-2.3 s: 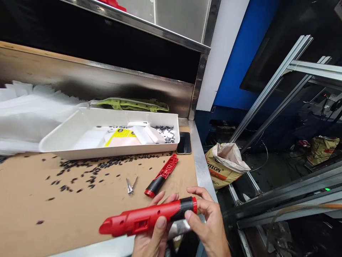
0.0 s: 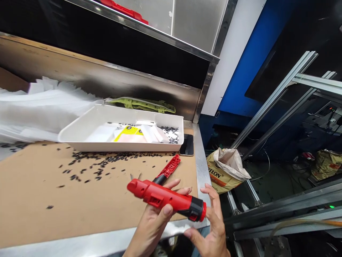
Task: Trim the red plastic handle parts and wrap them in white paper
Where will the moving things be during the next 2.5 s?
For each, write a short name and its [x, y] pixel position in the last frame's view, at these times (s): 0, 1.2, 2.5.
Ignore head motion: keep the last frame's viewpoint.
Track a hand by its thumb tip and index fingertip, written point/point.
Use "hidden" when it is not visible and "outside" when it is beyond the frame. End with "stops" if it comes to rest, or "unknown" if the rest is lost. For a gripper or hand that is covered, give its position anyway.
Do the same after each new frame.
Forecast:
red and black plastic handle part: [167, 200] [177, 197] [37, 202]
left hand: [171, 200]/[175, 182] [173, 189]/[178, 181] [28, 208]/[51, 189]
right hand: [187, 232]/[192, 215] [191, 225]/[190, 221] [121, 183]/[126, 177]

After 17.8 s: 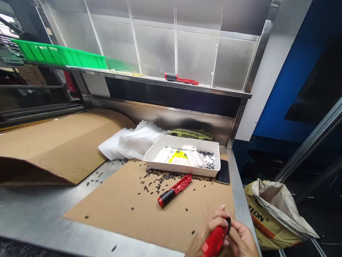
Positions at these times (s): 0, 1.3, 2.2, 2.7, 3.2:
red and black plastic handle part: hidden [196, 205] [190, 217] [179, 220] [169, 222]
right hand: [225, 225]/[214, 215] [223, 231]/[221, 211] [225, 228]/[222, 217] [225, 223]/[219, 219] [223, 228]/[221, 211]

